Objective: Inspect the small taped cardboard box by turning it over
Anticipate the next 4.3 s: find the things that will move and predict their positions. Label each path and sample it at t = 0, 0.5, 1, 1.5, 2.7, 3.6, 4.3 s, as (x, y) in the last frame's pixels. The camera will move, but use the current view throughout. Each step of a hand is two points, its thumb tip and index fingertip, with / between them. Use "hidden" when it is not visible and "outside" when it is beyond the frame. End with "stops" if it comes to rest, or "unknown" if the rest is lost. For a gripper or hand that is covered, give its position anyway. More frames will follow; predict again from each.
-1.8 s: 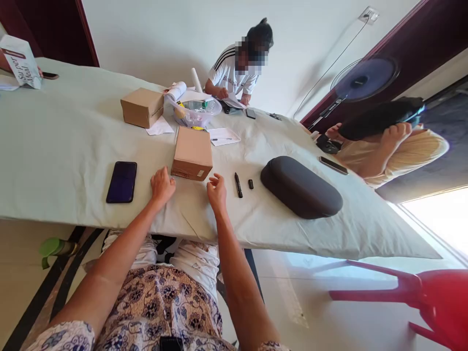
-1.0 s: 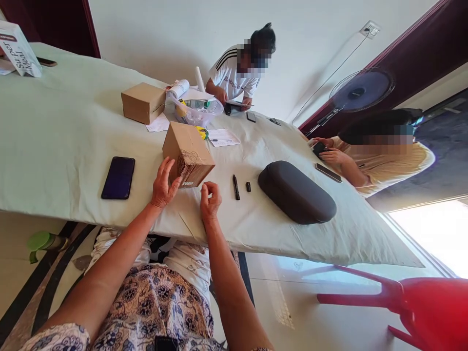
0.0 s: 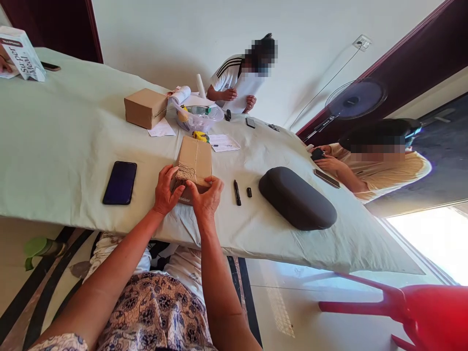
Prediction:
left hand: (182, 188)/(177, 168) (183, 178)/(179, 165) (183, 179)/(182, 165) (177, 177)/(182, 167) (192, 181)/(180, 164) (188, 192)/(172, 166) (187, 195)/(174, 167)
right hand: (188, 180)/(205, 180) (208, 185)/(204, 182) (207, 184)/(203, 180) (208, 185)/(203, 179) (200, 191)/(205, 177) (194, 195)/(199, 187) (191, 197)/(208, 179)

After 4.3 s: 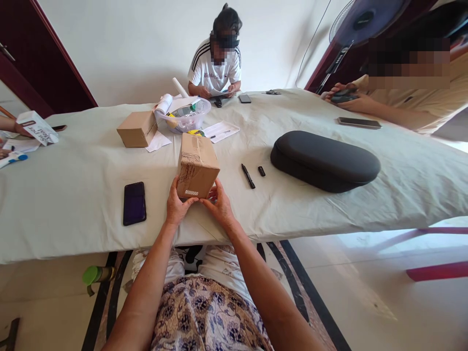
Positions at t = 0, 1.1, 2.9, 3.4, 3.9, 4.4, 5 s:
small taped cardboard box: (197, 167) (203, 167) (202, 167) (198, 168) (201, 175) (191, 177) (188, 173)
left hand: (197, 197)/(176, 176) (188, 192)/(183, 178) unknown
right hand: (201, 199)/(211, 176) (222, 186)/(226, 175) (196, 201)/(200, 191) (225, 184)/(237, 176) (237, 184)/(233, 188) (225, 185)/(222, 183) (222, 187)/(220, 184)

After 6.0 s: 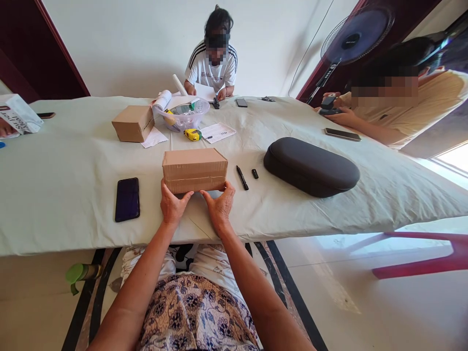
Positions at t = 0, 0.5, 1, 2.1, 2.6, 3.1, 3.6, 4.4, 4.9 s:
small taped cardboard box: (195, 171) (193, 169) (195, 174) (195, 177) (193, 179) (189, 179) (201, 180) (199, 180) (196, 179)
left hand: (193, 190)/(164, 177) (179, 186)/(164, 176) (180, 187)/(168, 182) (195, 193)/(167, 180) (172, 191)/(159, 182) (184, 194)/(169, 179) (179, 198)/(183, 185) (180, 199)/(181, 186) (182, 199)/(175, 186)
right hand: (202, 189)/(223, 181) (226, 187)/(224, 183) (214, 185)/(224, 187) (201, 190)/(220, 186) (226, 187)/(219, 182) (207, 200)/(205, 192) (186, 205)/(178, 193) (227, 195)/(225, 190) (221, 196)/(219, 198)

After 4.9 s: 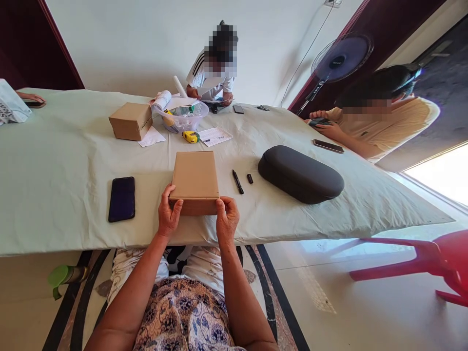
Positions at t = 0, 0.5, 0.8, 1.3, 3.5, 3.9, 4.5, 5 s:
left hand: (180, 200)/(173, 187) (169, 197)/(162, 187) (163, 196)/(159, 186) (175, 196)/(167, 181) (182, 211)/(163, 182) (177, 206)/(163, 182) (173, 208)/(168, 183) (163, 206)/(167, 185)
right hand: (219, 199)/(216, 201) (212, 201)/(210, 194) (213, 202)/(210, 196) (219, 201)/(220, 201) (188, 214)/(182, 199) (184, 213)/(185, 204) (201, 204)/(208, 209) (232, 201)/(233, 198)

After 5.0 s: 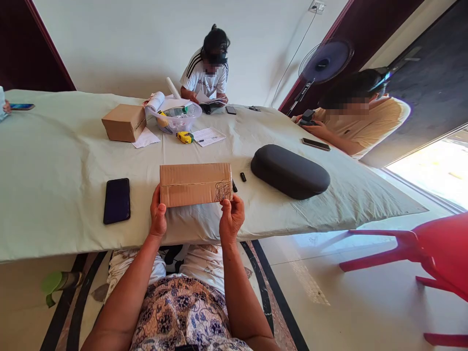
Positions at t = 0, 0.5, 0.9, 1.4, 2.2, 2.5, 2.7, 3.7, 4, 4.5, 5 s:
left hand: (159, 205)/(162, 185) (155, 200)/(160, 184) (160, 203)/(164, 185) (164, 198)/(163, 194) (187, 209)/(161, 191) (178, 203)/(158, 191) (169, 200)/(157, 188) (173, 199)/(159, 186) (169, 196)/(152, 184) (189, 204)/(161, 180) (194, 213)/(184, 188)
right hand: (226, 199)/(228, 196) (226, 199)/(222, 207) (233, 199)/(227, 208) (229, 197)/(224, 209) (201, 198)/(230, 192) (216, 198)/(227, 193) (222, 199)/(226, 194) (216, 201)/(231, 190) (211, 204)/(222, 196) (207, 205)/(209, 208) (191, 207)/(190, 208)

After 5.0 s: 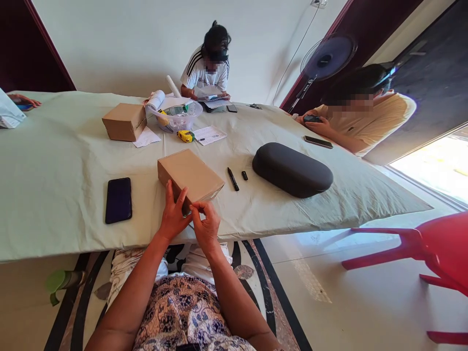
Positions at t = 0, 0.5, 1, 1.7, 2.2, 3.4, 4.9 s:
small taped cardboard box: (190, 179) (189, 178) (198, 180) (195, 181) (197, 184) (180, 158) (192, 168)
left hand: (196, 212)/(185, 187) (192, 208)/(184, 188) (186, 204)/(174, 184) (175, 194)/(169, 182) (192, 199)/(169, 186) (168, 167)/(163, 160) unknown
right hand: (193, 206)/(191, 207) (194, 198)/(208, 188) (227, 192)/(224, 189) (216, 199)/(220, 185) (208, 201)/(222, 192) (200, 171)/(200, 163) (228, 168)/(224, 175)

